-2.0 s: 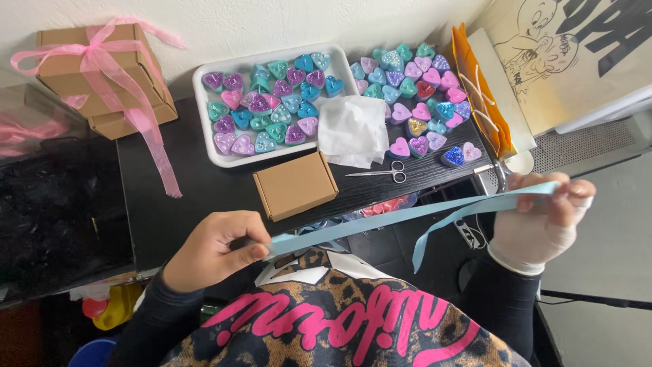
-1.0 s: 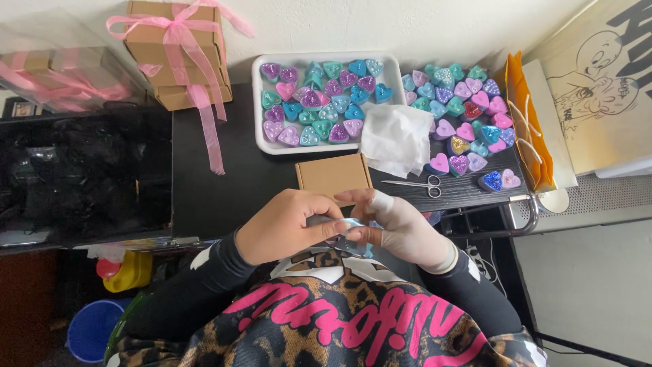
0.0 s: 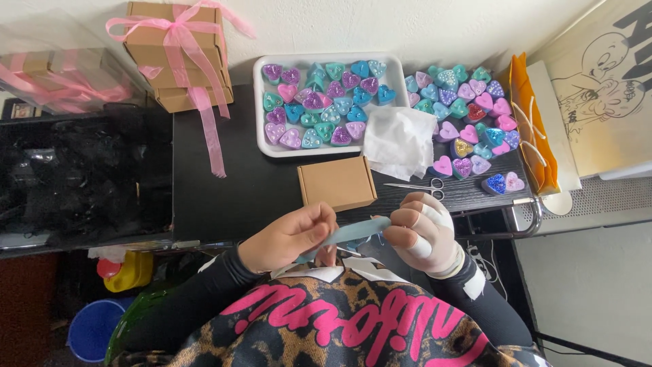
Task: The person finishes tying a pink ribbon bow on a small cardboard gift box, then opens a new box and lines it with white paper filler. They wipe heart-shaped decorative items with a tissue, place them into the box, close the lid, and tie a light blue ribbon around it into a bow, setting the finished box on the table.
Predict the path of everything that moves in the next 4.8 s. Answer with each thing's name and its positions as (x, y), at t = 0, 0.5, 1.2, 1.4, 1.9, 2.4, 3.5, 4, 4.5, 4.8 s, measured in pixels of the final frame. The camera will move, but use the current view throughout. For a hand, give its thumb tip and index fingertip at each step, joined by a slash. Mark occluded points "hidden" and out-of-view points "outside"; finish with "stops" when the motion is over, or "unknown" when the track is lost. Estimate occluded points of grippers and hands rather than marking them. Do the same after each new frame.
small brown cardboard box: (337, 185) (337, 185) (326, 181) (317, 192) (340, 234) (326, 203) (312, 207) (320, 198) stops
light blue ribbon: (351, 231) (314, 234) (301, 226) (311, 219) (335, 203) (359, 186) (265, 209) (264, 200) (261, 197) (247, 198)
left hand: (318, 229)/(327, 238) (304, 237)/(307, 246) (307, 241)/(315, 230) (314, 218)/(320, 214) (319, 220)/(338, 204) (318, 192)/(319, 195) (254, 211)/(250, 206) (239, 213)/(253, 193) (225, 212)/(235, 202) (208, 198)/(215, 189)
right hand: (372, 222)/(387, 232) (374, 241)/(369, 204) (324, 216)/(334, 145) (312, 232)/(332, 154) (374, 201)/(318, 182) (336, 203)/(349, 160) (330, 230)/(321, 188) (333, 218)/(335, 173) stops

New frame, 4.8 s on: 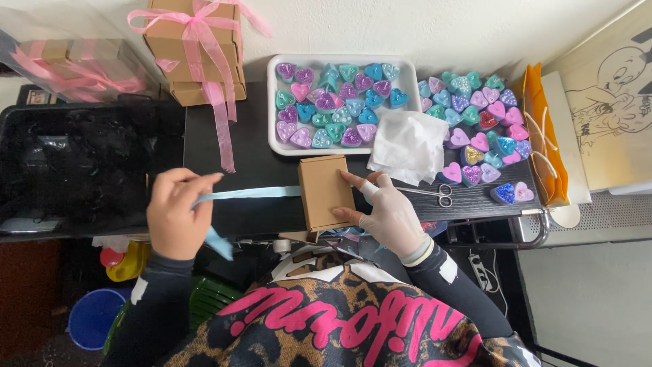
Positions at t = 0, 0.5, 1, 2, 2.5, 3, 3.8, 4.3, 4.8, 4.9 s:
small brown cardboard box: (327, 193) (323, 193) (332, 222) (343, 207) (338, 208) (335, 207) (338, 211) (346, 211) (354, 211) (355, 209)
light blue ribbon: (255, 193) (291, 187) (382, 233) (384, 183) (386, 192) (394, 198) (398, 207) (328, 209) (344, 216) (347, 216)
left hand: (216, 191)/(223, 182) (290, 177)/(320, 145) (411, 190)/(446, 185) (366, 219)/(337, 157) (356, 223)/(347, 159) (353, 227)/(348, 166) (356, 233)/(348, 170) (352, 202)/(356, 173) (355, 196)/(342, 151) (356, 196)/(338, 150)
right hand: (335, 216)/(345, 171) (329, 217)/(343, 162) (380, 199)/(379, 176) (414, 167)/(399, 169) (416, 168)/(406, 162) (441, 171)/(447, 151) (457, 205)/(450, 165) (330, 252)/(308, 229) (356, 190)/(351, 154) (356, 190)/(350, 156)

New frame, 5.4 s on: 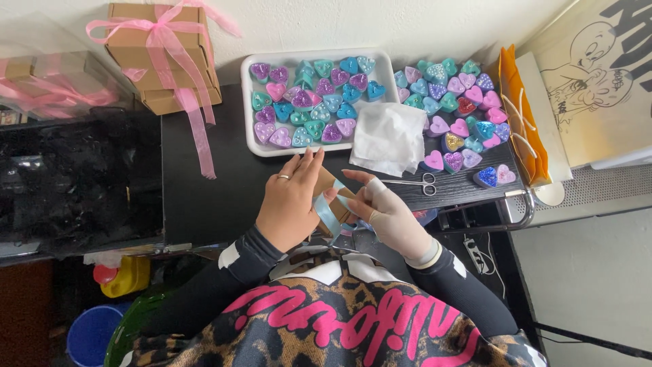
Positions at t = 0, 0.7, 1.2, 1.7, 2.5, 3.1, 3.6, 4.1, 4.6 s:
small brown cardboard box: (330, 199) (326, 187) (328, 188) (330, 188) (342, 190) (355, 186) (360, 205) (361, 212) (344, 203)
light blue ribbon: (326, 211) (331, 193) (328, 191) (329, 193) (343, 198) (360, 193) (371, 210) (373, 216) (346, 213)
left hand: (332, 192)/(318, 148) (322, 190)/(307, 193) (315, 184)/(300, 190) (308, 184)/(292, 191) (304, 190)/(293, 192) (292, 197)/(283, 193) (312, 238)/(328, 227) (294, 229)/(334, 224) (305, 210)/(321, 207)
right hand: (349, 203)/(344, 175) (357, 196)/(366, 191) (352, 193)/(362, 198) (358, 196)/(377, 205) (376, 202)/(393, 205) (399, 188)/(405, 194) (405, 196)/(413, 201) (403, 200)/(416, 203) (398, 207)/(404, 209)

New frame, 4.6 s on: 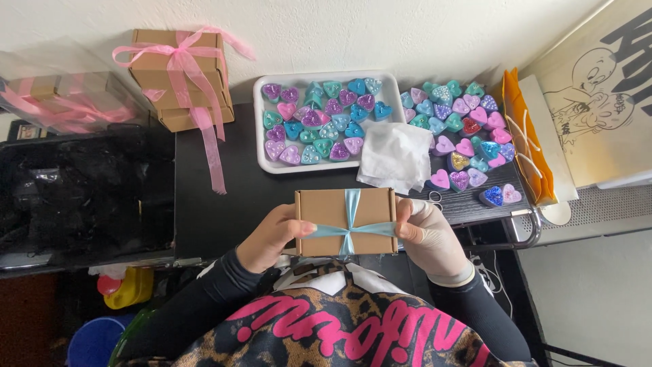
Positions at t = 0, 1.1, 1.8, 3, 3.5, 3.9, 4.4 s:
small brown cardboard box: (346, 221) (315, 209) (316, 215) (327, 211) (329, 209) (336, 225) (328, 220)
light blue ribbon: (348, 231) (317, 215) (332, 221) (341, 214) (350, 216) (341, 230) (324, 207)
left hand: (309, 227)/(324, 225) (273, 205)/(293, 204) (295, 215)/(295, 214) (339, 234)/(331, 225) (344, 230)/(337, 222) (316, 211)/(320, 204) (278, 174)/(287, 177)
right hand: (399, 227)/(405, 228) (366, 229)/(374, 229) (390, 225)/(403, 227) (364, 222)/(374, 224) (367, 226)/(380, 226) (386, 242)/(405, 238) (355, 229)/(378, 228)

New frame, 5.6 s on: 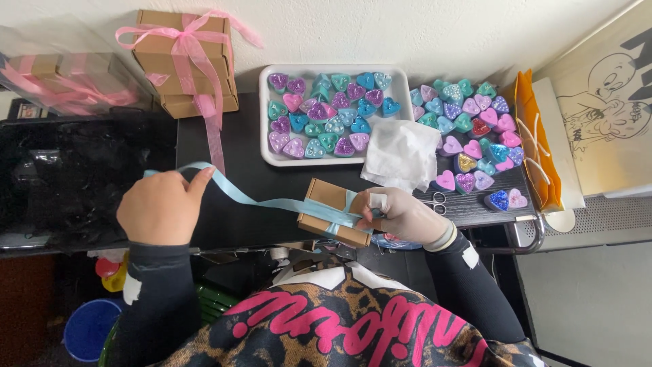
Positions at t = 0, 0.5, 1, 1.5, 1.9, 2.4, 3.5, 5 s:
small brown cardboard box: (336, 212) (337, 213) (337, 213) (341, 213) (345, 211) (348, 209) (341, 191) (330, 198)
light blue ribbon: (306, 208) (320, 211) (331, 202) (325, 192) (330, 192) (345, 190) (334, 187) (326, 191)
left hand: (214, 172)/(180, 180) (321, 216)/(303, 196) (318, 186)/(308, 180) (346, 225)/(337, 211) (349, 215)/(340, 210) (350, 207)/(341, 210) (338, 199)/(333, 197) (328, 197)/(319, 199)
right hand: (365, 227)/(374, 219) (364, 227)/(374, 221) (365, 227)/(374, 222) (367, 226)/(371, 224) (365, 203)/(361, 207) (358, 217)/(364, 200) (339, 213)/(344, 200) (358, 257)/(361, 243)

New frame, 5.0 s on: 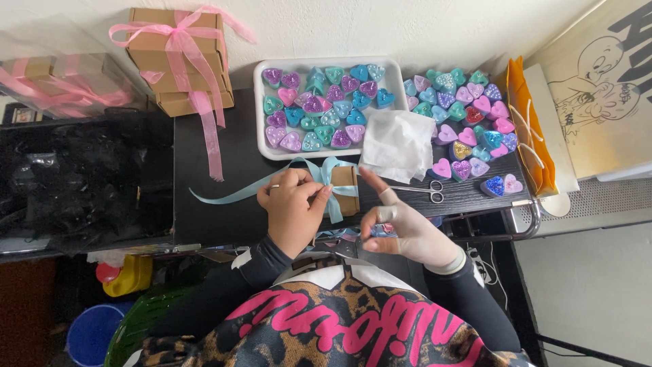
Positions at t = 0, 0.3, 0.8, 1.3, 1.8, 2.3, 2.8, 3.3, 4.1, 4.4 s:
small brown cardboard box: (332, 192) (334, 189) (334, 192) (333, 191) (354, 209) (330, 195) (339, 207) (344, 199) (351, 203) (350, 201)
light blue ribbon: (328, 185) (331, 189) (332, 191) (340, 208) (366, 219) (343, 212) (336, 217) (339, 195) (345, 200) (344, 199)
left hand: (330, 191)/(322, 193) (332, 192)/(324, 194) (332, 192)/(323, 195) (330, 192)/(322, 194) (353, 211)/(344, 212) (325, 196)/(317, 195) (334, 211)/(332, 206) (333, 195)/(328, 178) (303, 213)/(296, 213) (303, 207)/(295, 208)
right hand: (363, 249)/(366, 235) (335, 225)/(343, 209) (355, 229)/(366, 203) (388, 239)/(387, 242) (454, 259)/(449, 249) (483, 266)/(476, 249) (344, 236)/(358, 192) (349, 196)/(359, 196) (361, 192)/(373, 199) (363, 193)/(373, 198)

